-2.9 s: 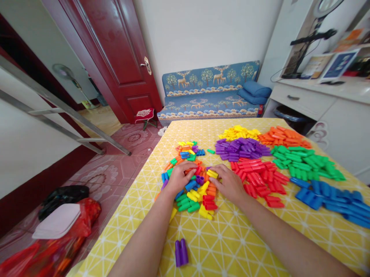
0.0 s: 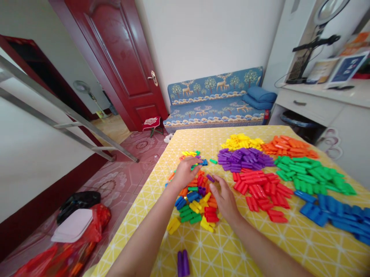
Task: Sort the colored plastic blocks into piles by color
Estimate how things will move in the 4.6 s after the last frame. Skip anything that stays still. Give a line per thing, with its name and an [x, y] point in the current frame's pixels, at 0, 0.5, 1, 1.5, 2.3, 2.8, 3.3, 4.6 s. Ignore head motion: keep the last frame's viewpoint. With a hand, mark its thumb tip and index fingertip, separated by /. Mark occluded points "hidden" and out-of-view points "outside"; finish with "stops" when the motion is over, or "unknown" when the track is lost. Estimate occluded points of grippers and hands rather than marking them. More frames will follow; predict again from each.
single green block: [213, 162] [213, 161] [210, 173] [210, 169] stops
left hand: [201, 166]/[205, 163] [209, 164]/[214, 161] [208, 179]/[208, 180] [198, 201]/[191, 179] [195, 176]/[194, 179] [196, 181]/[194, 172] [197, 182]/[194, 169] [196, 179]/[196, 175]
right hand: [212, 184]/[213, 176] [214, 184]/[213, 176] [216, 182]/[214, 176] [206, 188]/[210, 173] [209, 182]/[210, 169] [202, 181]/[200, 176] [198, 187]/[194, 175] [202, 186]/[197, 183]

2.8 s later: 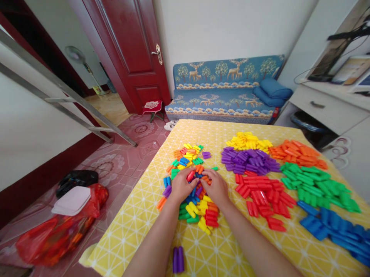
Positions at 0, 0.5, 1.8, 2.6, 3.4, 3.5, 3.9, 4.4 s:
red plastic block: [191, 176] [191, 177] [191, 176] [191, 176] [200, 176] [200, 178] [204, 183] [213, 183]
blue plastic block: hidden [197, 178] [201, 185] [336, 225] hidden hidden hidden hidden
left hand: [198, 179]/[196, 169] [199, 181]/[197, 167] [198, 178]/[198, 173] [198, 178]/[197, 173] [200, 183]/[201, 171] [200, 184]/[203, 174] [201, 183]/[202, 178] [203, 183]/[204, 181]
right hand: [204, 180]/[202, 174] [199, 186]/[195, 173] [204, 186]/[199, 182] [326, 218]/[328, 210] [207, 190]/[206, 174] [207, 191]/[204, 177] [206, 189]/[205, 180] [216, 185]/[214, 178]

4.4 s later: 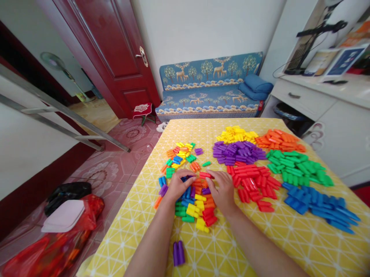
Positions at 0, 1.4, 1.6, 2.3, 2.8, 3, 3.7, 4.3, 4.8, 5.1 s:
orange plastic block: hidden [202, 180] [204, 181] [206, 179] [203, 180] [203, 180] [222, 169] [276, 139] hidden hidden
right hand: [209, 178]/[206, 171] [208, 183]/[202, 178] [207, 183]/[205, 175] [211, 183]/[209, 180] [208, 183]/[205, 181] [208, 183]/[207, 181] [225, 171]/[226, 168] [277, 140]/[283, 137] [277, 136]/[289, 135] [223, 166]/[221, 159]

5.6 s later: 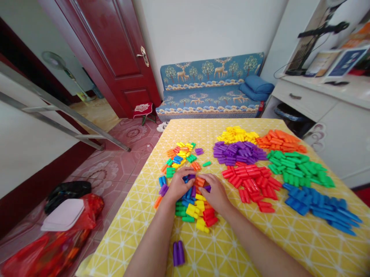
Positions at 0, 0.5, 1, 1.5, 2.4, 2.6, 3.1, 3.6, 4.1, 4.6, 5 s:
orange plastic block: [199, 182] [202, 183] [205, 182] [241, 148] hidden hidden hidden hidden hidden hidden hidden
double purple block: [179, 253] [179, 253] [179, 253] [179, 253] [179, 253] [179, 253] [179, 253] [179, 253] [180, 261] hidden hidden
left hand: [194, 179]/[198, 173] [197, 179]/[199, 175] [200, 183]/[200, 177] [199, 182]/[199, 177] [197, 179]/[198, 176] [196, 178]/[197, 176] [202, 178]/[203, 175] [163, 159]/[171, 166] [188, 270]/[191, 228] [190, 188]/[196, 177] [201, 180]/[196, 189]
right hand: [202, 187]/[197, 176] [202, 186]/[199, 181] [204, 182]/[203, 181] [241, 150]/[244, 142] [214, 176]/[214, 166] [206, 189]/[203, 179] [208, 183]/[206, 177] [208, 183]/[205, 178] [205, 185]/[203, 179] [200, 191]/[199, 178] [201, 189]/[199, 183]

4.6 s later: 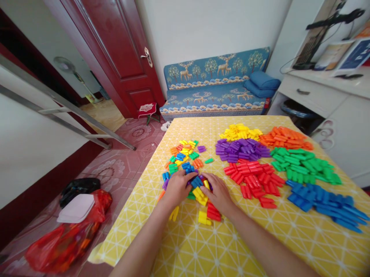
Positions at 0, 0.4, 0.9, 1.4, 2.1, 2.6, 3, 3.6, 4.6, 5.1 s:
blue plastic block: hidden [198, 186] [198, 185] [201, 182] [267, 177] [345, 207] hidden hidden hidden hidden
blue plastic block: hidden [200, 172] [200, 172] [200, 172] [200, 172] [200, 172] [200, 172] [199, 172] [203, 181] [202, 181]
left hand: [192, 184]/[198, 173] [202, 176]/[197, 184] [207, 187]/[202, 185] [205, 185]/[202, 185] [203, 182]/[200, 185] [203, 182]/[200, 185] [203, 181]/[200, 185] [203, 181]/[201, 186] [204, 184]/[204, 178] [205, 187]/[205, 178]
right hand: [202, 186]/[201, 174] [203, 185]/[201, 179] [201, 186]/[203, 187] [206, 184]/[205, 179] [272, 180]/[274, 174] [333, 195]/[332, 192] [326, 189]/[322, 185] [206, 182]/[202, 165] [206, 182]/[205, 181] [207, 181]/[203, 183]

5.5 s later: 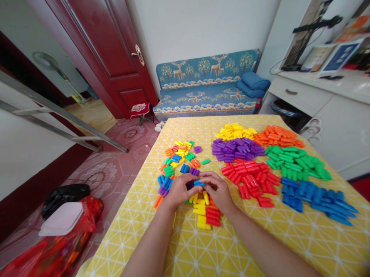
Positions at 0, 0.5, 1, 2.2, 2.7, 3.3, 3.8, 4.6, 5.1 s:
blue plastic block: [199, 184] [201, 182] [201, 182] [203, 182] [202, 180] [206, 181] [311, 183] hidden hidden
left hand: [202, 188]/[201, 181] [201, 186]/[201, 184] [200, 184]/[201, 184] [199, 183]/[200, 184] stops
right hand: [205, 184]/[200, 183] [203, 185]/[200, 178] [204, 180]/[201, 178] [201, 187]/[200, 176] [203, 183]/[203, 174] [204, 185]/[207, 179] [302, 181]/[305, 173] [217, 186]/[211, 177] [205, 169]/[201, 163]

